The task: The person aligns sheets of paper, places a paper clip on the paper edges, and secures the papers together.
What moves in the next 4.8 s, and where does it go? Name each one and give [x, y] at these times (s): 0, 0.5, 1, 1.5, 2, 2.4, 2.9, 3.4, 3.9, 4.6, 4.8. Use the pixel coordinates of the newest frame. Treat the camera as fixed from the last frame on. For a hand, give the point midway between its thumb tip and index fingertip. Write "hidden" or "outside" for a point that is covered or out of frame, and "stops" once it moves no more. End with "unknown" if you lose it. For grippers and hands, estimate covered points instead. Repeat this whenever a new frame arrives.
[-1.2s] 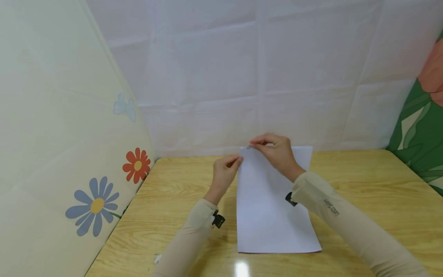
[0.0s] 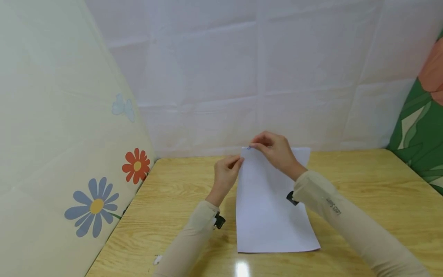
stack of white paper sheets: [271, 200] [269, 200] [268, 200] [269, 201] [269, 203] [271, 204] [276, 205] [278, 205] stops
right hand: [254, 144] [254, 146] [253, 148] [252, 148] [252, 149] [252, 151] [249, 153] [250, 153] [250, 155] [250, 157] [251, 159]

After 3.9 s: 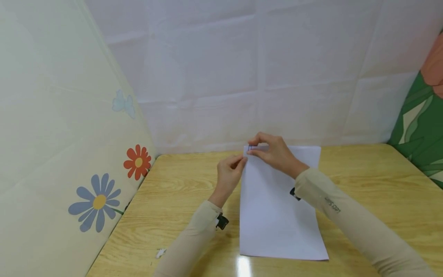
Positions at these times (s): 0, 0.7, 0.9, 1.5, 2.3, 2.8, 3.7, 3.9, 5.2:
stack of white paper sheets: [280, 201] [281, 202] [280, 203] [282, 203] [274, 195] [273, 192] [271, 187] [269, 185] [268, 172]
blue paper clip: [250, 148] [250, 149] [249, 150] [250, 150] [241, 146] [240, 144] [235, 139] [234, 138] [234, 129]
left hand: [249, 158] [250, 158] [249, 159] [250, 159] [242, 154] [241, 153] [237, 150] [238, 151] [235, 167]
right hand: [251, 151] [252, 153] [252, 155] [249, 151] [312, 138] [298, 184] [296, 178] [295, 178] [297, 165]

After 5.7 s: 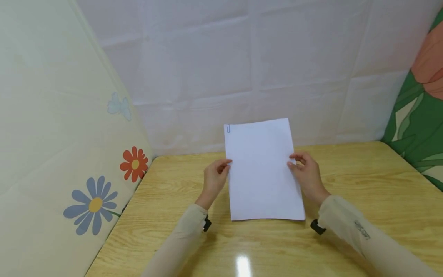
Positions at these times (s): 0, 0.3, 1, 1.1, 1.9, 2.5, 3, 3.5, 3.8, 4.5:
stack of white paper sheets: [263, 171] [262, 173] [261, 178] [261, 178] [259, 184] stops
blue paper clip: [228, 129] [228, 132] [231, 136] [231, 137] [232, 146] [233, 152] [232, 155] stops
left hand: [232, 164] [233, 166] [236, 169] [236, 169] [237, 174] [238, 177] [236, 179] [236, 184] [237, 186] [241, 197]
right hand: [293, 160] [288, 163] [288, 169] [287, 169] [285, 174] [286, 177] [288, 177] [289, 177] [290, 179] [285, 189]

